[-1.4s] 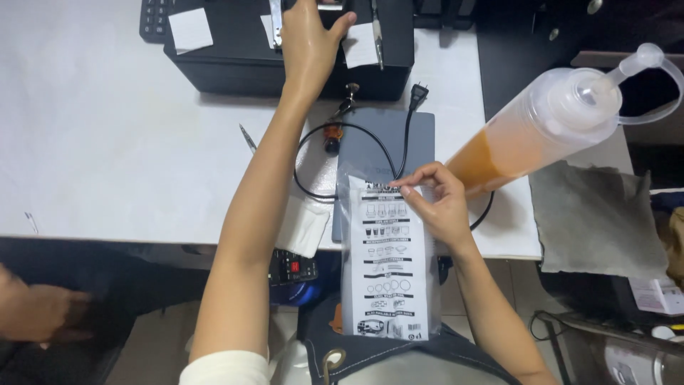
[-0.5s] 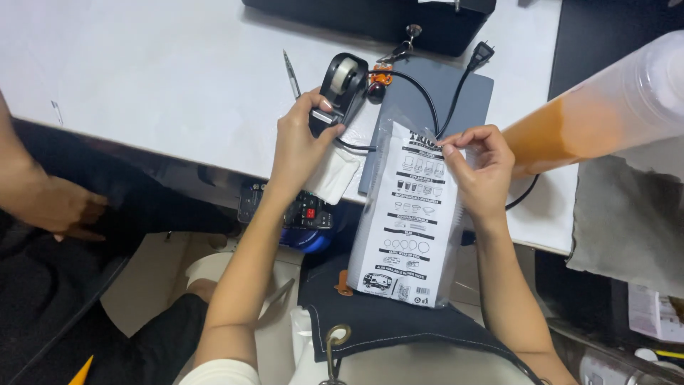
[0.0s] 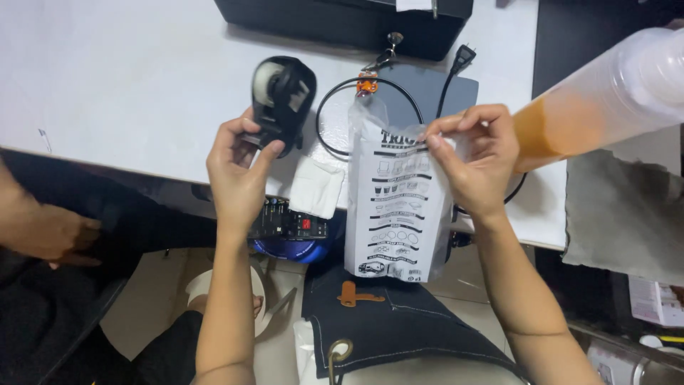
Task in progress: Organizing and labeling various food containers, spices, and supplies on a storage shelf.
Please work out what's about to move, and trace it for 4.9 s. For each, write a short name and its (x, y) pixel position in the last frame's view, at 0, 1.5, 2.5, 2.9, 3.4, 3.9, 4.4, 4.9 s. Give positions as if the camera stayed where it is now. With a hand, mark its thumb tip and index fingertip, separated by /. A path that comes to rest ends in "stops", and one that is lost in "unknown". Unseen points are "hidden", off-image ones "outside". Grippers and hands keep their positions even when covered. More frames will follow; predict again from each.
black tape dispenser: (281, 103) (246, 151) (261, 146) (254, 165) (295, 150) (302, 163) (227, 231) (227, 231)
Trigem pack of plastic cups: (398, 198) (336, 150) stops
left hand: (284, 144)/(264, 129) (286, 170)/(262, 161) (268, 172)/(245, 131) (251, 163)/(288, 96) (297, 146)/(335, 121) (310, 169)/(334, 119) (349, 188)/(353, 182) (352, 177)/(360, 170)
right hand: (435, 133)/(466, 124) (301, 170)/(296, 150) (282, 157)/(280, 146) (290, 150)/(286, 145) (334, 179)/(326, 166) (386, 199)/(379, 194) (387, 208)/(380, 199) (352, 171)/(353, 158)

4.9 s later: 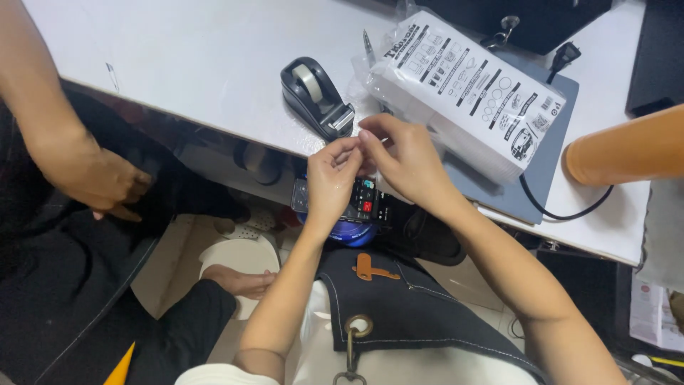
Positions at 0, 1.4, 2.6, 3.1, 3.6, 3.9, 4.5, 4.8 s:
Trigem pack of plastic cups: (467, 94) (467, 94) (467, 94) (467, 94) (467, 94) (467, 94) (341, 99) (355, 94)
left hand: (360, 147)/(367, 141) (368, 160)/(365, 138) (498, 185)/(498, 174) (455, 193)/(505, 167) (450, 220)/(463, 206) (269, 65)/(228, 34) (286, 65)/(265, 67) (301, 48)/(293, 36)
right hand: (363, 137)/(363, 126) (381, 106)/(378, 104) (322, 25)/(322, 26) (329, 20)/(333, 26) (334, 15)/(344, 18) (392, 79)/(385, 77) (389, 104)/(389, 104) (422, 133)/(422, 134)

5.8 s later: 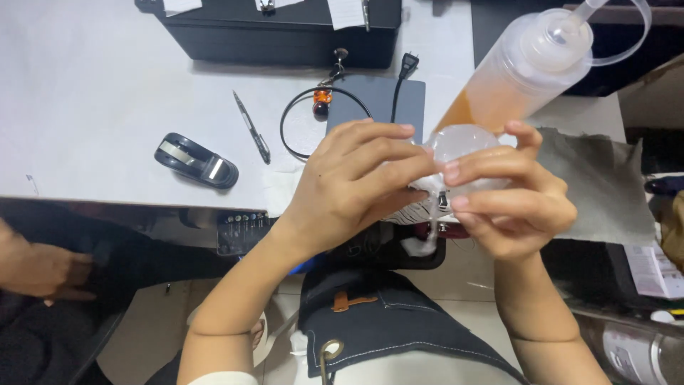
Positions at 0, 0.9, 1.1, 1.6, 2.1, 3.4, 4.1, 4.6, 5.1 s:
Trigem pack of plastic cups: (433, 171) (424, 168) (422, 166) (425, 164) (423, 162) (388, 179) (391, 180) (394, 195) (383, 212)
left hand: (420, 196)/(424, 167) (401, 223)/(426, 195) (417, 227)/(427, 192) (425, 197)/(388, 206) (413, 195)/(394, 206) (391, 203)/(372, 215) (384, 204)/(401, 183) (348, 231)/(327, 226) (344, 251)/(332, 241)
right hand: (455, 209)/(463, 201) (426, 175)/(442, 146) (426, 166)/(440, 144) (449, 171)/(463, 181) (436, 189)/(440, 192) (405, 189)/(402, 141) (407, 199)/(435, 176) (424, 225)/(475, 161) (418, 244)/(438, 189)

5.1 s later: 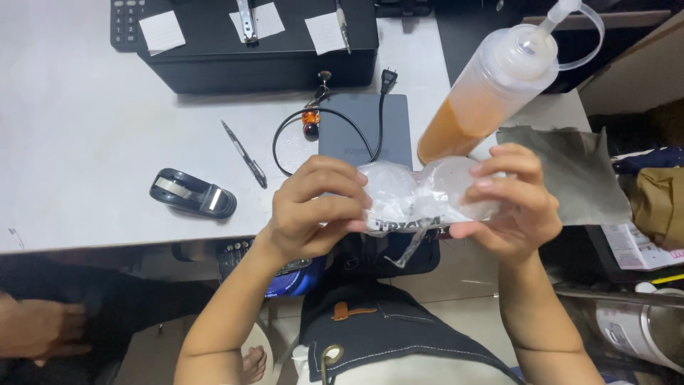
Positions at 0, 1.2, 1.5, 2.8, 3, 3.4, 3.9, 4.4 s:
Trigem pack of plastic cups: (417, 198) (483, 285) outside outside stops
left hand: (373, 225)/(365, 213) (458, 316)/(466, 224) outside/(568, 357) outside outside outside unknown
right hand: (444, 234)/(476, 187) (524, 346)/(578, 230) outside unknown

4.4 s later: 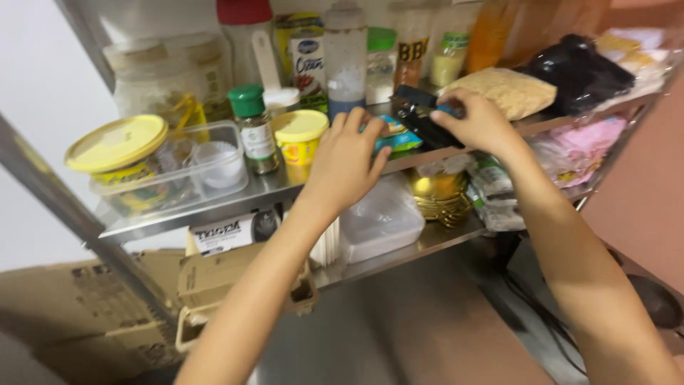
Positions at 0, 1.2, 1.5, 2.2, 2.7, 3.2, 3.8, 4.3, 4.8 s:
black can opener: (422, 115) (481, 358) (497, 370) (539, 363) stops
blue Eden cheese pack: (393, 135) (410, 143) (515, 259) (434, 364) (476, 355) stops
clear bag of breadcrumbs: (502, 92) (502, 92) (502, 92) (502, 92) (516, 97) (546, 184) (560, 352) (544, 359) (583, 329)
left hand: (386, 152)/(382, 132) (400, 166)/(409, 133) (491, 271)/(505, 251) (448, 378)/(449, 366) (473, 335)/(477, 318) (472, 214)/(512, 212) (541, 343)/(535, 358) (535, 301)/(534, 319) (480, 255)/(483, 239)
right hand: (435, 117)/(442, 103) outside/(497, 355) outside/(513, 373) (522, 201)/(541, 177) (510, 116)/(514, 96) (546, 244)/(554, 224) outside/(577, 355) outside/(542, 351) (455, 206)/(456, 174)

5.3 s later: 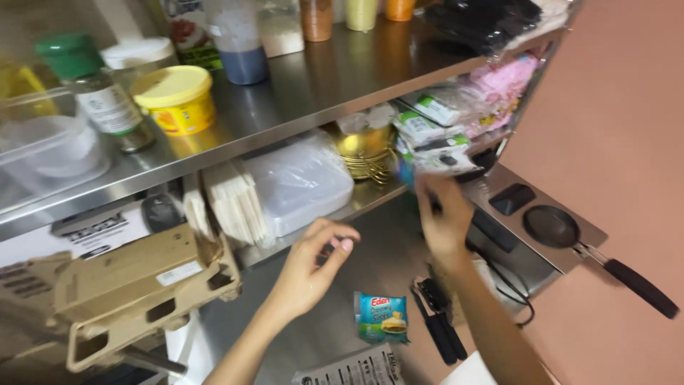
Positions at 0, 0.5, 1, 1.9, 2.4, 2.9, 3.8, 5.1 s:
plastic bag of black utensils: (481, 21) (481, 21) (481, 21) (527, 39) (474, 250) (460, 267) (437, 257) (437, 257)
left hand: (350, 244)/(355, 242) (435, 286)/(429, 237) (419, 296)/(421, 262) (414, 279)/(421, 254) (424, 286)/(435, 268) (398, 278)/(398, 257) (422, 288)/(454, 295) (421, 305)/(466, 341)
right hand: (419, 188)/(421, 180) (445, 289)/(449, 285) (528, 68)/(572, 46) (566, 54)/(596, 42) (506, 268)/(517, 269) (485, 275)/(511, 266) (429, 327)/(426, 271) outside

